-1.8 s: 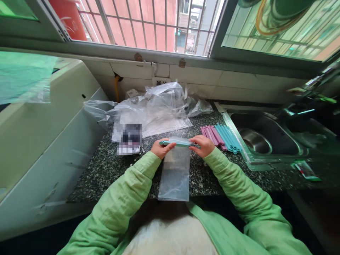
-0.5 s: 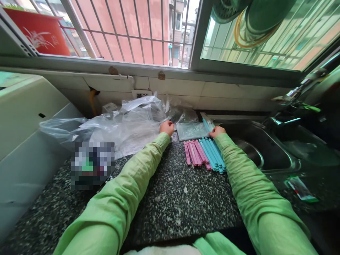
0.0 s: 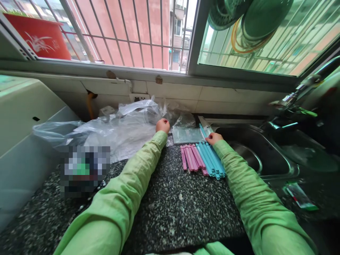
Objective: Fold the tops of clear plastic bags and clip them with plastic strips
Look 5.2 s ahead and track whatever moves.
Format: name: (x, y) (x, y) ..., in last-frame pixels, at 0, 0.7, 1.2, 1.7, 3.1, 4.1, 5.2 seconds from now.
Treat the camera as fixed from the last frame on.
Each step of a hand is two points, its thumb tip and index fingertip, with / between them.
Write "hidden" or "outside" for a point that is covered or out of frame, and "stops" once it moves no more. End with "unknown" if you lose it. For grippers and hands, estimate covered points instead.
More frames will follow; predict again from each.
clear plastic bag with teal clip: (189, 135) (183, 140) stops
crinkled clear plastic bag: (151, 120) (134, 160) (125, 193) (146, 195) (156, 199) (162, 199) (153, 208)
left hand: (168, 121)/(169, 122) (123, 179)/(124, 177) (115, 223)/(119, 223) outside (133, 191)/(132, 183) (160, 169)/(161, 164) (153, 175)/(153, 175)
right hand: (206, 138)/(208, 139) (189, 143)/(190, 142) (141, 169)/(146, 168) (192, 202)/(194, 203) (188, 162)/(193, 166) (206, 190)/(208, 190) (187, 212)/(188, 214)

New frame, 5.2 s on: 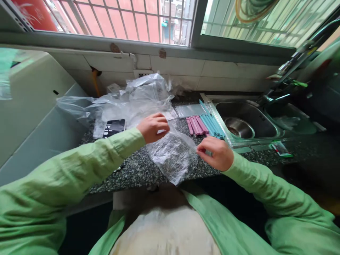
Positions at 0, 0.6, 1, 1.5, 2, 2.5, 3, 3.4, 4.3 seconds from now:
crinkled clear plastic bag: (173, 152) (171, 154) (170, 156) (172, 158) (173, 157) (163, 151) (170, 155) (168, 160) (170, 161)
left hand: (169, 131)/(168, 133) (149, 156)/(153, 156) (161, 140)/(165, 140) (165, 141)/(168, 138) (171, 134)/(174, 133) (156, 129)/(157, 131) (151, 159)/(150, 157) (148, 172)/(148, 166) (150, 168)/(153, 168)
right hand: (198, 150)/(198, 153) (175, 179)/(176, 179) (184, 152)/(185, 153) (185, 154)/(185, 154) (190, 150)/(192, 150) (183, 143)/(184, 143) (168, 130)/(166, 130) (183, 147)/(179, 146) (190, 157)/(184, 155)

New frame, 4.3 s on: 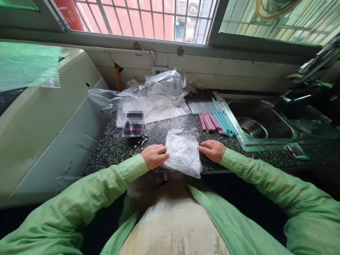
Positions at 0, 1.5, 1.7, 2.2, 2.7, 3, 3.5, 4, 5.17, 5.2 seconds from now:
crinkled clear plastic bag: (183, 152) (184, 157) (185, 158) (187, 152) (185, 140) stops
left hand: (166, 156)/(168, 157) (166, 168)/(170, 157) (167, 162)/(170, 155) (167, 152)/(170, 150) (170, 146)/(168, 150) (169, 147)/(167, 151) (175, 146)/(173, 148) (176, 140)/(174, 143) (174, 147)/(172, 150) (173, 149)/(171, 152)
right hand: (202, 150)/(196, 148) (200, 156)/(196, 156) (200, 157)/(197, 156) (202, 152)/(198, 154) (198, 147)/(199, 150) (198, 148)/(202, 151) (192, 143)/(194, 145) (187, 142)/(188, 143) (191, 144)/(192, 146) (191, 146)/(192, 148)

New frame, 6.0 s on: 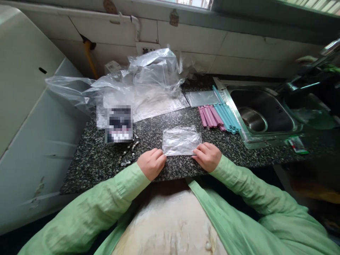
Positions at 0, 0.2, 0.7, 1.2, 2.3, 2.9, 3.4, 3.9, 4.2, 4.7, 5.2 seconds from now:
crinkled clear plastic bag: (181, 141) (181, 140) (180, 142) (171, 133) (172, 127) (169, 127) (172, 127) (171, 128) stops
left hand: (166, 159)/(164, 160) (168, 158)/(166, 155) (166, 151)/(164, 154) (155, 134)/(156, 135) (155, 115)/(153, 118) (156, 116)/(155, 118) (158, 117)/(158, 120) (159, 118)/(159, 121) (160, 118)/(159, 121) (161, 119)/(160, 122) (162, 120)/(161, 123)
right hand: (192, 155)/(194, 154) (193, 151)/(196, 155) (193, 158)/(195, 148) (187, 132)/(187, 133) (190, 116)/(192, 121) (179, 118)/(183, 120) (184, 117)/(187, 120) (177, 118)/(180, 121) (179, 119)/(182, 121) (181, 118)/(183, 121) (176, 120)/(178, 123)

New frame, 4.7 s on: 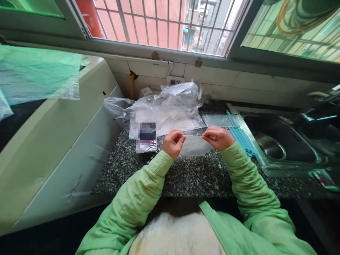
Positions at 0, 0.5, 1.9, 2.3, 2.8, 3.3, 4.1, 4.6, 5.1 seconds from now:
crinkled clear plastic bag: (194, 145) (193, 146) (197, 144) (197, 145) (200, 141) (192, 152) (192, 159) (189, 161) (186, 158)
left hand: (185, 136)/(184, 138) (187, 137)/(185, 139) (191, 141)/(189, 144) (192, 141)/(189, 145) (187, 137)/(185, 141) (181, 160)/(186, 160) (190, 173)/(188, 156) (183, 170)/(183, 166) (176, 166)/(175, 148)
right hand: (202, 137)/(203, 139) (197, 138)/(198, 141) (204, 136)/(204, 140) (201, 136)/(202, 139) (211, 129)/(211, 131) (209, 157)/(207, 158) (206, 163)/(202, 162) (200, 168)/(200, 170) (195, 160)/(195, 151)

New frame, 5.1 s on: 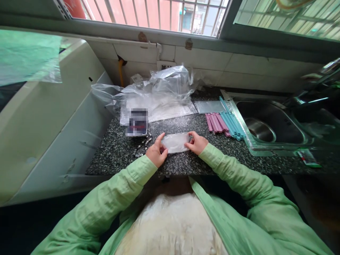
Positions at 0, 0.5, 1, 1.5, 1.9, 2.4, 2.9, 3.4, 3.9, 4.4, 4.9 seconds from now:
crinkled clear plastic bag: (176, 142) (178, 143) (179, 143) (185, 126) (185, 127) (187, 128) (187, 129) (185, 132) (185, 134) (183, 137) (181, 140)
left hand: (166, 149)/(165, 133) (176, 153)/(176, 151) (178, 154)/(176, 145) (179, 124)/(179, 127) (180, 128)/(179, 127) (179, 126)/(177, 126) (179, 126)/(172, 134) (180, 128)/(176, 132) (182, 130)/(176, 137) stops
right hand: (185, 144)/(186, 136) (188, 143)/(187, 132) (190, 146)/(187, 148) (192, 122)/(191, 117) (193, 116)/(195, 120) (194, 116)/(197, 119) (195, 116)/(197, 119) (191, 119)/(193, 123) (191, 119)/(194, 123) (187, 123)/(190, 127) (185, 126)/(188, 130)

